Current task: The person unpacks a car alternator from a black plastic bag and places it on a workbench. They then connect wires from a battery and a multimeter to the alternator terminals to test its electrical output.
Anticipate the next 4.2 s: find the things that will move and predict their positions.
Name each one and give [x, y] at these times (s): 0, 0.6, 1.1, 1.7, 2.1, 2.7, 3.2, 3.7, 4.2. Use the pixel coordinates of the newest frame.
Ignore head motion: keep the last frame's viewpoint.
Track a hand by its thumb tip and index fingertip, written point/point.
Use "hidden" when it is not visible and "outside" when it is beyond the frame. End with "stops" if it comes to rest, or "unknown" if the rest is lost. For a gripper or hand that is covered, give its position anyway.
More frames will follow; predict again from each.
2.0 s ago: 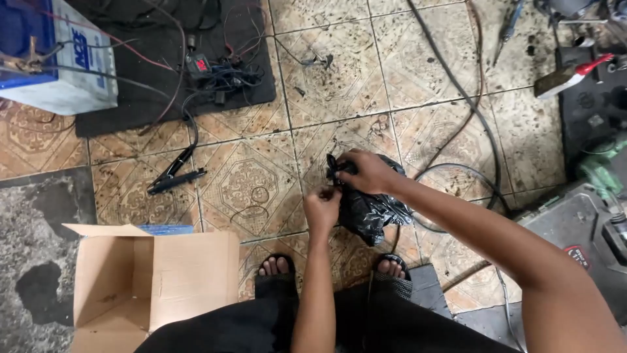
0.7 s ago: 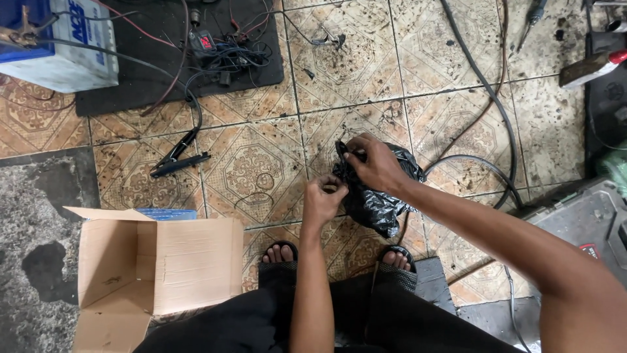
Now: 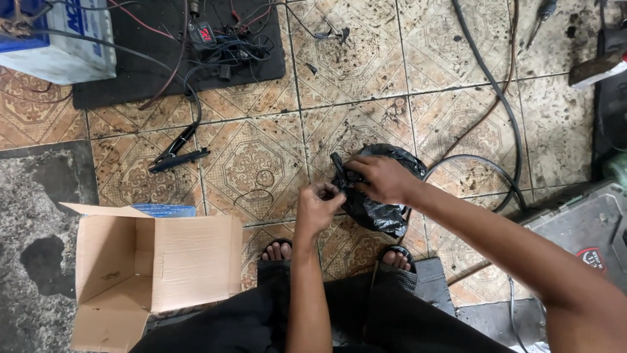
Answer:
left hand: [342, 195]/[340, 198] [339, 187]/[331, 180] [338, 168]/[332, 168] [341, 180]/[329, 175] [339, 177]/[331, 170] [330, 174]/[318, 171] [342, 181]/[334, 173] [347, 189]/[336, 183] [337, 173]/[328, 182]
right hand: [356, 185]/[349, 169] [359, 177]/[352, 156] [349, 161]/[350, 155] [345, 147]/[346, 143] [349, 183]/[349, 165] [371, 156]/[371, 152] [347, 167]/[351, 158] [346, 174]/[338, 167] [351, 164]/[350, 156]

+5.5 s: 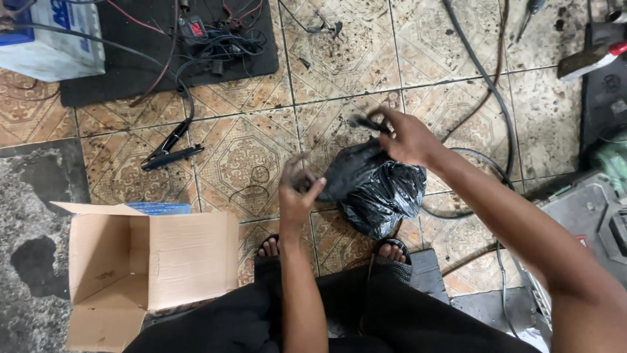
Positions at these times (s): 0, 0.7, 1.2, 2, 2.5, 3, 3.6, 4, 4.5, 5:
black plastic bag: [377, 188] [368, 184] [372, 186] [389, 176] [378, 189] [386, 188] [389, 195] [386, 189] [384, 190] [378, 185]
left hand: [322, 177]/[309, 156] [350, 217]/[343, 201] [350, 209]/[331, 192] [338, 148]/[333, 126] [337, 188]/[334, 181] [344, 207]/[342, 193] [355, 222]/[351, 223] [368, 234]/[369, 224] [358, 249]/[368, 227] [329, 198]/[332, 197]
right hand: [379, 141]/[373, 120] [402, 190]/[422, 186] [430, 197]/[425, 189] [391, 145]/[400, 136] [415, 193]/[402, 180] [408, 195]/[409, 179] [402, 235]/[411, 236] [387, 242]/[392, 211] [389, 244]/[393, 240] [392, 223]/[392, 220]

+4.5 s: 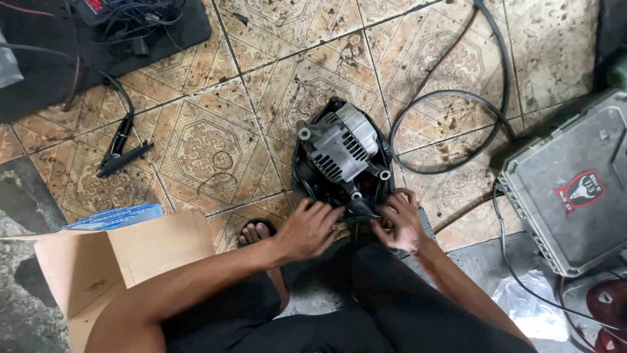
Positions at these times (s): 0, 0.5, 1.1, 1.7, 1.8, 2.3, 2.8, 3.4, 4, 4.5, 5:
black plastic bag: [341, 176] [337, 169] [347, 172] [347, 172] [347, 172] [347, 172] [347, 172] [330, 173] [346, 167] [328, 151] [382, 226]
silver car alternator: [342, 145] [342, 145] [339, 146] [341, 135] [338, 127] [340, 96] [348, 83] [355, 81] [344, 57] [328, 44] [323, 46]
left hand: [335, 232]/[343, 208] [298, 180]/[304, 178] [308, 164]/[294, 152] [302, 140]/[295, 140] [302, 126]/[287, 132] [297, 89]/[295, 106] [313, 73]/[290, 65] [369, 56]/[323, 13] [350, 10]/[340, 20] [327, 3]/[323, 17] outside
right hand: [371, 220]/[375, 214] [374, 194]/[374, 192] [378, 177]/[375, 163] [368, 144]/[377, 136] [362, 124]/[374, 118] [342, 49]/[358, 62] [367, 24]/[365, 38] [352, 189]/[352, 152] [387, 173]/[379, 155] [363, 159]/[358, 141] [410, 193]/[400, 196]

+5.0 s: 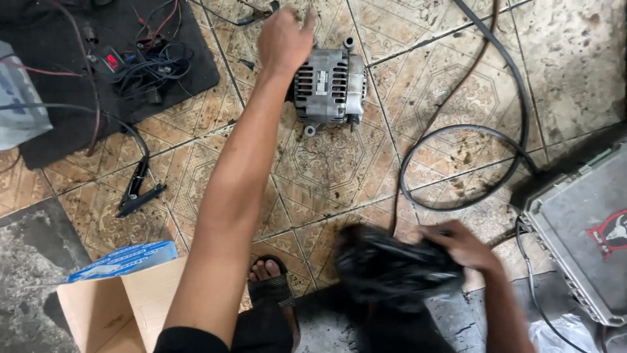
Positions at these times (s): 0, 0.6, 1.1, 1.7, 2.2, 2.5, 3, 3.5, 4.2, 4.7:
black plastic bag: [397, 267] [465, 246] stops
silver car alternator: [328, 87] [329, 91] [331, 84] [290, 78] [246, 91] [230, 117] [234, 111] [234, 111] [234, 111] [225, 115]
open cardboard box: [122, 302] [122, 302] [122, 302] [122, 302] [122, 302] [122, 302] [127, 329] outside outside outside
left hand: [316, 12]/[297, 18] [356, 55]/[333, 42] [300, 51]/[303, 49] [244, 50]/[248, 44] [215, 50]/[224, 45] [193, 94]/[194, 91] [189, 257]/[186, 235] [144, 289]/[132, 285] [136, 177]/[130, 159] [158, 102]/[165, 94]
right hand: [425, 233]/[415, 234] [411, 208]/[421, 169] [335, 117]/[357, 43] [281, 118]/[310, 31] [270, 142]/[216, 82] [264, 147]/[194, 124] [277, 167]/[234, 132] [357, 176]/[348, 123] [243, 168]/[227, 106] [217, 161]/[176, 87]

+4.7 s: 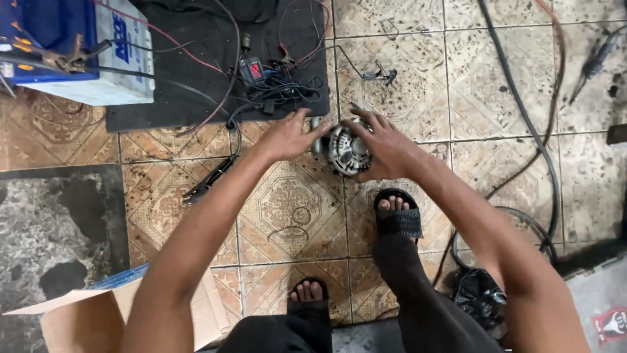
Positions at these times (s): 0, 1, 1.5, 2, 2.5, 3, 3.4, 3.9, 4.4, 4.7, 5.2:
left hand: [330, 128]/[310, 118] [313, 139]/[305, 135] [312, 108]/[327, 114] [312, 117]/[329, 124] [315, 129]/[325, 128] [312, 132]/[320, 132] [312, 133]/[318, 131] [317, 131]/[325, 134] stops
right hand: [351, 188]/[339, 119] [366, 158]/[372, 113] [367, 153]/[382, 120] [369, 152]/[383, 121] [366, 155]/[380, 123] stops

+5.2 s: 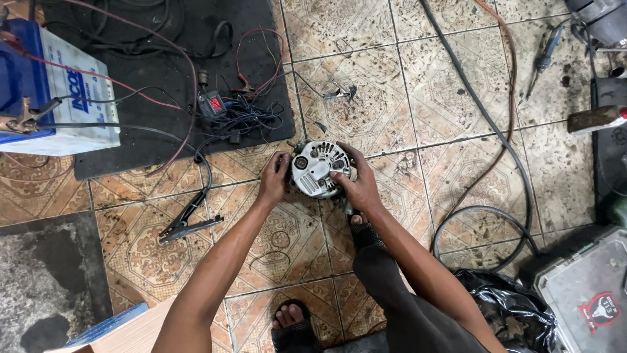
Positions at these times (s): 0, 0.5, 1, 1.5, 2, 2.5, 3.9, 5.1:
silver car alternator: [320, 169] [320, 168] [321, 168] [321, 169] [321, 168] [321, 166] [324, 164] [302, 118]
left hand: [286, 154]/[292, 154] [287, 153]/[293, 154] [287, 154]/[293, 155] [287, 155]/[293, 155] [288, 152]/[291, 151] [260, 161]/[261, 160] [304, 158]/[287, 160] [226, 102]/[247, 110]
right hand: [332, 174]/[340, 144] [332, 174]/[342, 143] [333, 174]/[342, 144] [337, 169]/[342, 144] [348, 167]/[344, 143] [346, 173]/[347, 148] [338, 166]/[336, 134] [351, 132]/[351, 144]

